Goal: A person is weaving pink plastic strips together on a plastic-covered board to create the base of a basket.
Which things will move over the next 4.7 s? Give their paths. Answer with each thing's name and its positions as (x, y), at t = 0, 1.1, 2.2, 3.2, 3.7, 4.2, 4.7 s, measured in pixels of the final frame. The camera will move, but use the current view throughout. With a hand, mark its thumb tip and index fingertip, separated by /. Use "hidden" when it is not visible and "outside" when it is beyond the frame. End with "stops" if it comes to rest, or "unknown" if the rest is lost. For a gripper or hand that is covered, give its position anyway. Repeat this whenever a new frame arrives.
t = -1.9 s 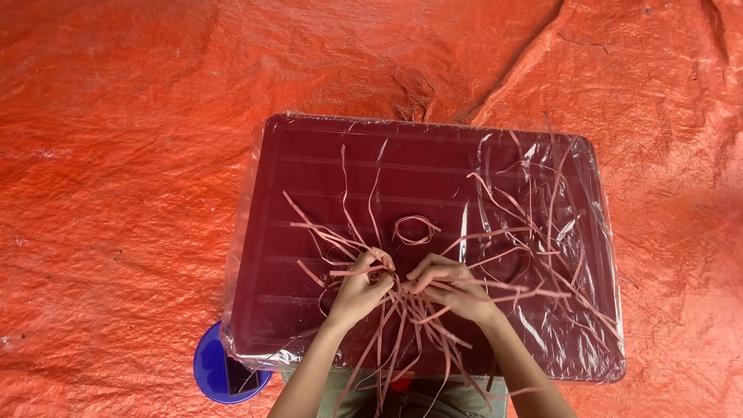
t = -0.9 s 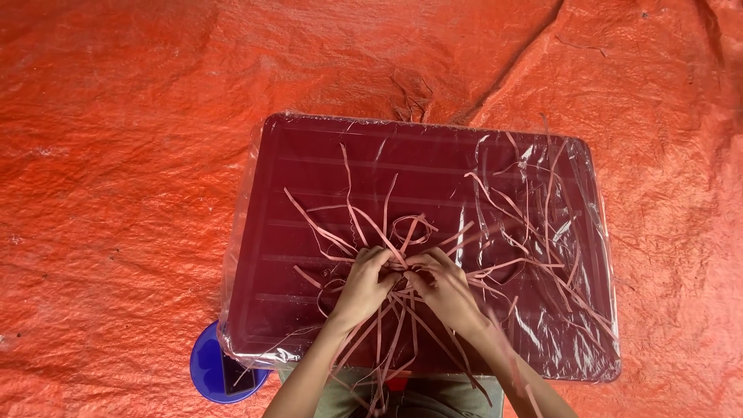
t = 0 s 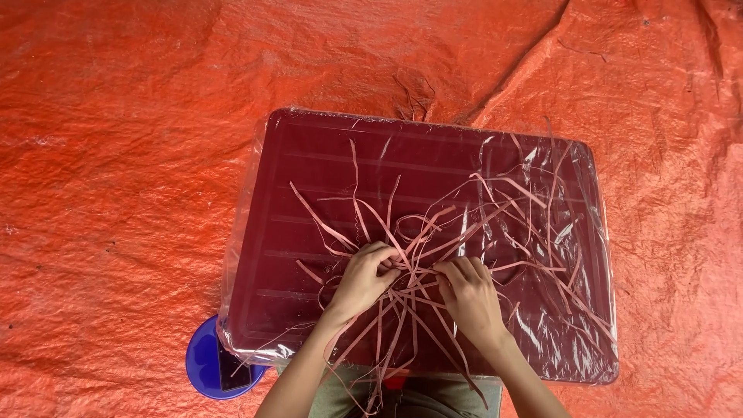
left hand: (397, 275)/(400, 259) (392, 273)/(396, 261) (387, 267)/(398, 263) (390, 276)/(395, 277) (392, 279)/(394, 279) (388, 271)/(394, 272) (387, 277)/(396, 267)
right hand: (441, 279)/(437, 273) (433, 282)/(425, 274) (429, 277)/(423, 278) (428, 274)/(420, 270) (428, 274)/(420, 270) (426, 282)/(419, 276) (424, 281)/(417, 276)

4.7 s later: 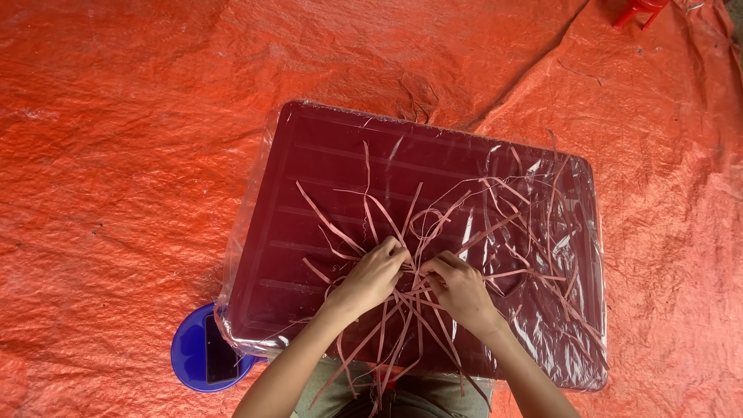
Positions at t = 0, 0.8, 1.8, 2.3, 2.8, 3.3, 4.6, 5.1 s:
left hand: (394, 275)/(403, 266) (397, 273)/(409, 261) (396, 280)/(397, 270) (388, 281)/(400, 269) (393, 279)/(401, 269) (378, 283)/(401, 268) (394, 278)/(403, 268) (397, 278)/(403, 271)
right hand: (429, 281)/(423, 276) (431, 280)/(423, 277) (427, 278)/(424, 275) (428, 276)/(422, 275) (428, 278)/(423, 276) (433, 284)/(435, 283) (452, 265)/(433, 261) (473, 271)/(455, 266)

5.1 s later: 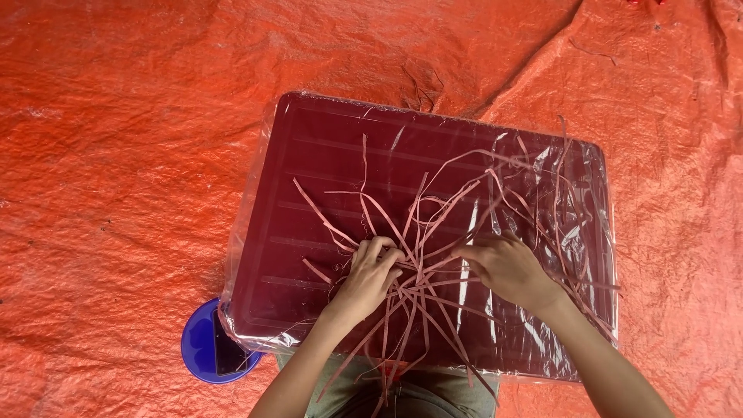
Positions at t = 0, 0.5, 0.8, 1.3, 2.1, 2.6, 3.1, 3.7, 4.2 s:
right hand: (476, 263)/(457, 259) (485, 270)/(465, 254) (497, 250)/(470, 246) (486, 275)/(489, 290) (494, 301)/(506, 298) (414, 279)/(410, 283) (413, 277)/(411, 278) (412, 264)/(411, 258) (435, 280)/(434, 275)

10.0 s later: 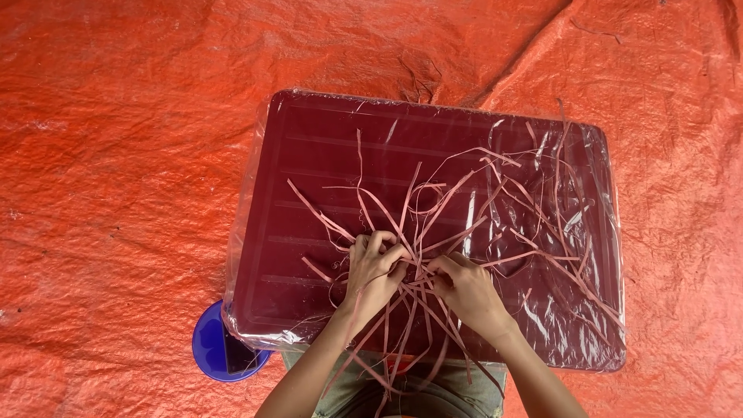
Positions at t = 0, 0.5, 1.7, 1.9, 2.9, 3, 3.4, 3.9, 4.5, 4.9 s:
left hand: (401, 265)/(403, 262) (403, 267)/(404, 261) (401, 258)/(406, 257) (401, 258)/(406, 257) (396, 256)/(401, 252) (397, 254)/(401, 250) (386, 245)/(397, 235) (393, 234)/(392, 206) (427, 234)/(419, 208) (429, 239)/(435, 228)
right hand: (436, 285)/(429, 276) (436, 280)/(429, 279) (409, 256)/(414, 239) (416, 255)/(417, 245) (411, 262)/(413, 256) (411, 263)/(412, 257) (411, 264)/(414, 258) (415, 263)/(417, 259) stops

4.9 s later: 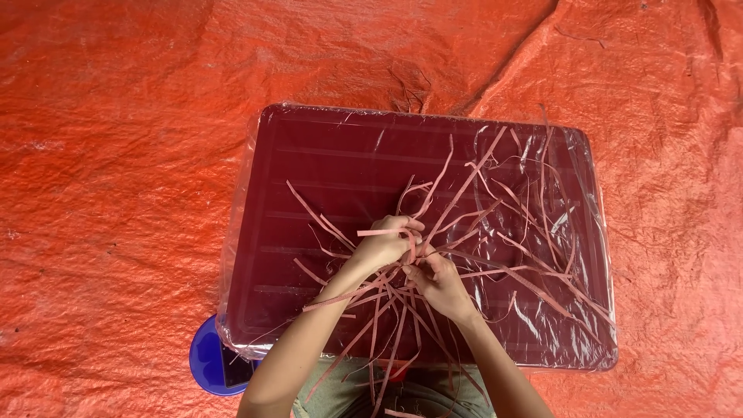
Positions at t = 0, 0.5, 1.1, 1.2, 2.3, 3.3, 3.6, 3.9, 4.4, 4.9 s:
left hand: (418, 242)/(423, 231) (414, 243)/(412, 245) (370, 225)/(378, 262) (375, 236)/(376, 267) (415, 287)/(419, 241) (383, 277)/(395, 268) (383, 278)/(396, 268) (385, 272)/(397, 261) (390, 273)/(400, 268) (389, 274)/(400, 269)

